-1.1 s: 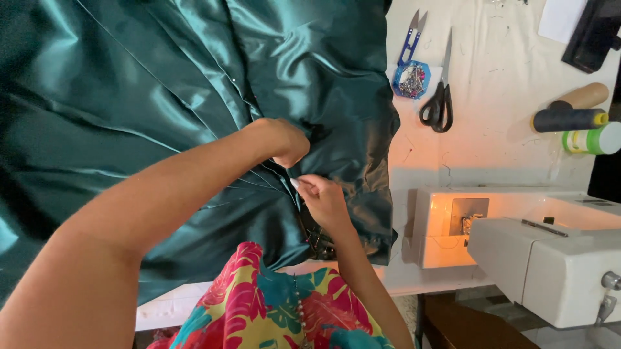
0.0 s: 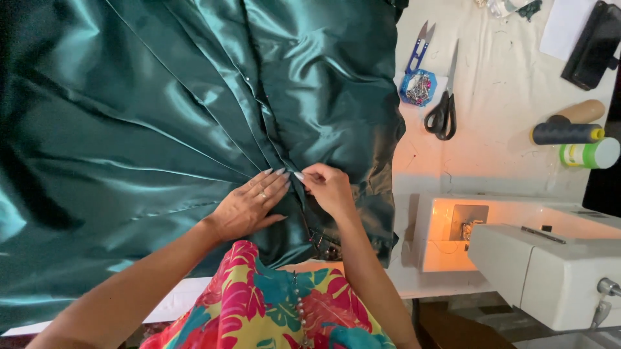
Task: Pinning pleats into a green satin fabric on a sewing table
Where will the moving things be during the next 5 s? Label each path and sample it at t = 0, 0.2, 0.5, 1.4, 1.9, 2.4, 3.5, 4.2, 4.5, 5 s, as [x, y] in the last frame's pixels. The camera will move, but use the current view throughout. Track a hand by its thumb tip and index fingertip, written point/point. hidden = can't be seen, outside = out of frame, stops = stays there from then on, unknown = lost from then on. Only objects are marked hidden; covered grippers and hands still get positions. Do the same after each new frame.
green satin fabric: [206, 145] [207, 145] [208, 144] [205, 147] [204, 148] [204, 150] [206, 148] [211, 139] [215, 137] [220, 135]
left hand: [288, 216]/[291, 185] [288, 222]/[292, 185] [289, 223]/[295, 184] [293, 228]/[296, 185] [292, 226]/[294, 185] [292, 229]/[294, 187] [281, 239]/[294, 192] [288, 209]/[298, 184] stops
right hand: [304, 179]/[301, 174] [305, 176]/[302, 174] [304, 175]/[304, 176] [302, 179]/[301, 175] [302, 182]/[303, 173] [305, 182]/[301, 178] [296, 199]/[290, 183] [300, 202]/[293, 188] [307, 211]/[301, 195] [307, 197]/[307, 183]

